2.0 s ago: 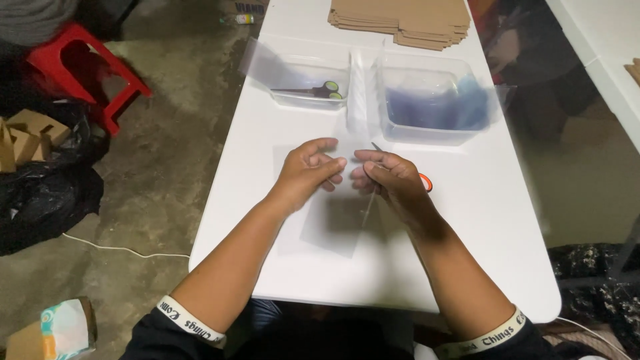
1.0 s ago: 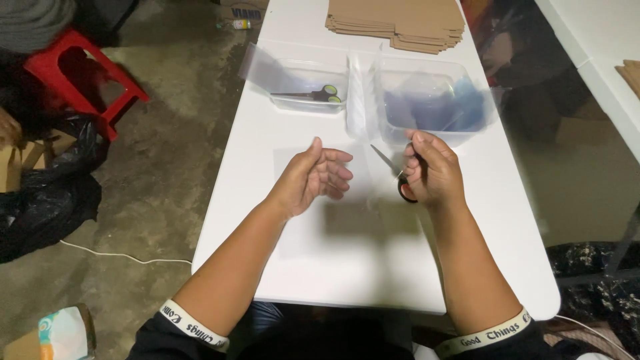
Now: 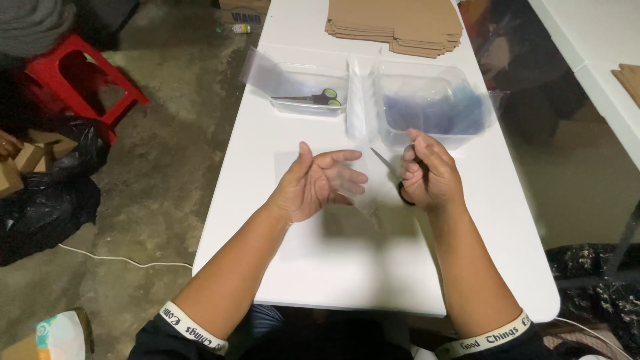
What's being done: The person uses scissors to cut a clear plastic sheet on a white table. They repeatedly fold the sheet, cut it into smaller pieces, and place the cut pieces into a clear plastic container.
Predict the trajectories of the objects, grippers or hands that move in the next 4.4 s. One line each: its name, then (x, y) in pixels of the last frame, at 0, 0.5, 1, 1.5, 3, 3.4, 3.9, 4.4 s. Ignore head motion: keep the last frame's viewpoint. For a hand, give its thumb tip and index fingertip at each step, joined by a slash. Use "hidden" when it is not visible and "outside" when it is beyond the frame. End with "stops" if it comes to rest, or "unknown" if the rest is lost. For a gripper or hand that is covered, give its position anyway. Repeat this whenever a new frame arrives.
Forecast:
clear plastic sheet: (368, 180) (362, 172) (381, 151) (387, 156) (379, 149) (382, 181) (373, 216) (362, 223)
left hand: (299, 141)/(360, 154) (359, 176)/(364, 163) (351, 167)/(354, 157) (356, 169)/(358, 158) (341, 160)/(343, 149) (308, 142)/(358, 147) (328, 147)/(351, 155) (322, 148)/(339, 169)
right hand: (418, 141)/(411, 133) (402, 152)/(395, 141) (371, 159)/(358, 162) (402, 142)/(386, 141) (397, 142)/(385, 144) (433, 141)/(418, 148) (372, 177)/(376, 193) (364, 201)/(373, 213)

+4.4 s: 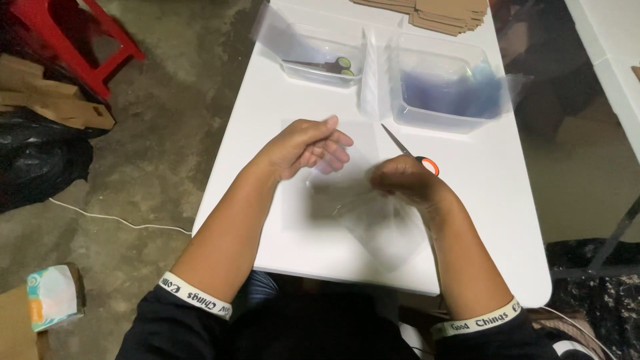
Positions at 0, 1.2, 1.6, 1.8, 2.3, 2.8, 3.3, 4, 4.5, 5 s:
clear plastic sheet: (368, 200) (338, 177) (329, 164) (316, 153) (313, 137) (278, 104) (396, 107) (380, 144) (362, 155) (371, 161)
left hand: (336, 119)/(350, 143) (320, 115)/(321, 120) (313, 105)/(311, 111) (292, 94)/(289, 100) (276, 84)/(277, 92) (240, 71)/(246, 73) (391, 213)/(399, 186) (363, 168)/(363, 144) (362, 156)/(363, 148) (362, 173)/(364, 166)
right hand: (371, 179)/(379, 192) (349, 167)/(361, 190) (346, 168)/(361, 190) (347, 172)/(363, 192) (354, 162)/(363, 185) (382, 143)/(357, 161) (381, 151)/(376, 139) (382, 151)/(379, 144) (376, 151)/(369, 144) (396, 141)/(390, 136)

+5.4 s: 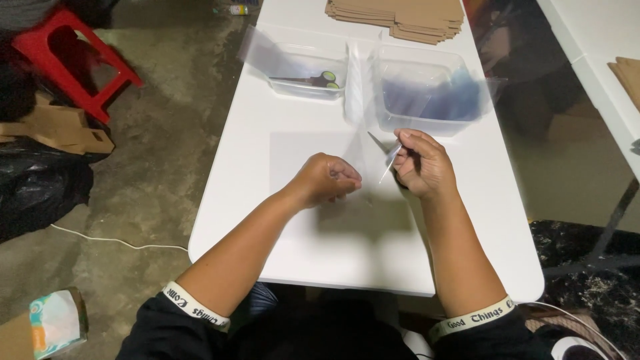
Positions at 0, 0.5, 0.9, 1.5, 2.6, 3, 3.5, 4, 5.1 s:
clear plastic sheet: (370, 170) (384, 170) (390, 171) (357, 170) (342, 184) (323, 160) (308, 151) (328, 158) (342, 147)
left hand: (353, 188)/(357, 181) (354, 194)/(357, 186) (351, 191)/(356, 184) (347, 161)/(346, 155) (349, 150)/(347, 144) (326, 130)/(327, 130) (274, 105)/(274, 102) (303, 121)/(304, 119) (349, 173)/(344, 140)
right hand: (403, 135)/(400, 132) (425, 126)/(426, 125) (442, 121)/(442, 119) (388, 139)/(378, 138) (354, 160)/(351, 180) (344, 165)/(339, 184) (342, 182)/(340, 186) (365, 152)/(355, 163) (362, 158)/(357, 161)

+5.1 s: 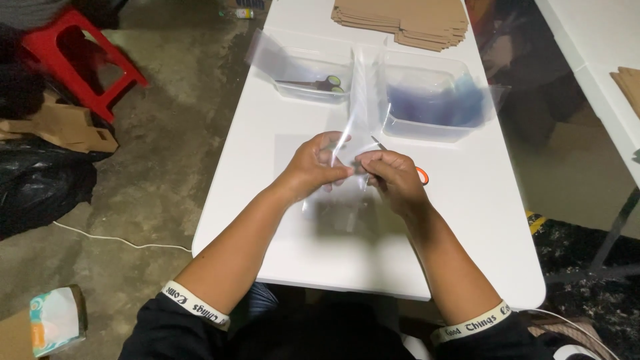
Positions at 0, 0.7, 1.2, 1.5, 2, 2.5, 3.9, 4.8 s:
clear plastic sheet: (345, 150) (360, 193) (367, 199) (369, 199) (341, 173) (340, 163) (374, 173) (345, 138)
left hand: (351, 175)/(346, 143) (359, 192)/(362, 155) (362, 202)/(368, 168) (361, 209)/(370, 176) (345, 157)/(335, 132) (342, 145)/(333, 126) (357, 197)/(362, 144) (344, 151)/(321, 110)
right hand: (364, 161)/(359, 164) (391, 147)/(385, 145) (401, 142)/(399, 139) (434, 128)/(431, 127) (350, 171)/(347, 174) (357, 166)/(358, 176) (405, 134)/(395, 134) (349, 179)/(345, 166)

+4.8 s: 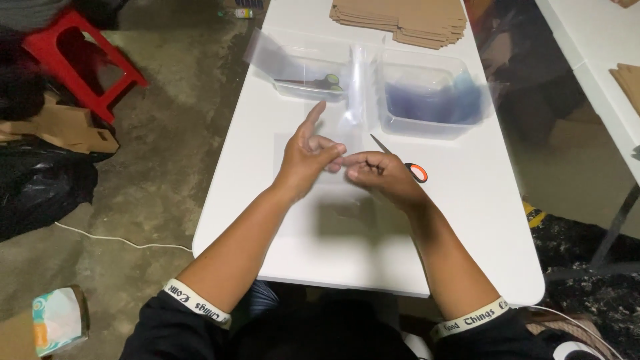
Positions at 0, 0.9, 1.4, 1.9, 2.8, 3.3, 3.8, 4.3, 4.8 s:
clear plastic sheet: (345, 135) (363, 170) (354, 175) (353, 176) (374, 146) (373, 163) (371, 175) (374, 175) (382, 176)
left hand: (343, 148)/(321, 107) (325, 130)/(288, 113) (348, 160)/(340, 114) (350, 159)/(339, 111) (356, 182)/(353, 129) (359, 189)/(360, 134) (360, 196)/(368, 139) (362, 203)/(373, 149) (362, 206)/(377, 156)
right hand: (350, 176)/(345, 163) (379, 155)/(381, 129) (374, 158)/(367, 134) (360, 160)/(358, 151) (375, 151)/(372, 145) (388, 144)/(384, 138) (397, 139)/(394, 137) (403, 136)/(400, 135) (413, 133)/(410, 132)

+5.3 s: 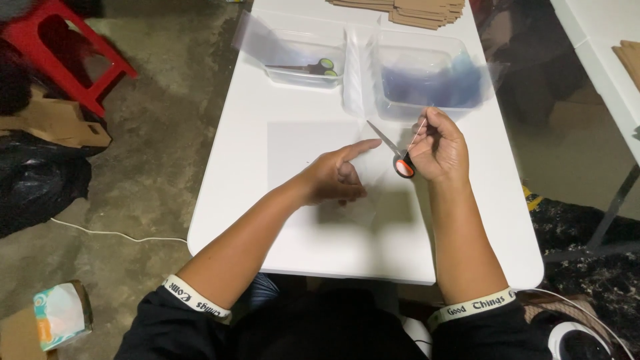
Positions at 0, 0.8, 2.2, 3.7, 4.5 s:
clear plastic sheet: (388, 165) (358, 148) (359, 154) (365, 156) (335, 113)
left hand: (360, 199)/(377, 147) (350, 159)/(350, 120) (325, 125)/(334, 117) (314, 114)/(349, 133) (345, 133)/(334, 97)
right hand: (429, 111)/(429, 114) (384, 127)/(373, 117) (405, 120)/(406, 119) (399, 130)/(393, 128) (396, 124)/(398, 118)

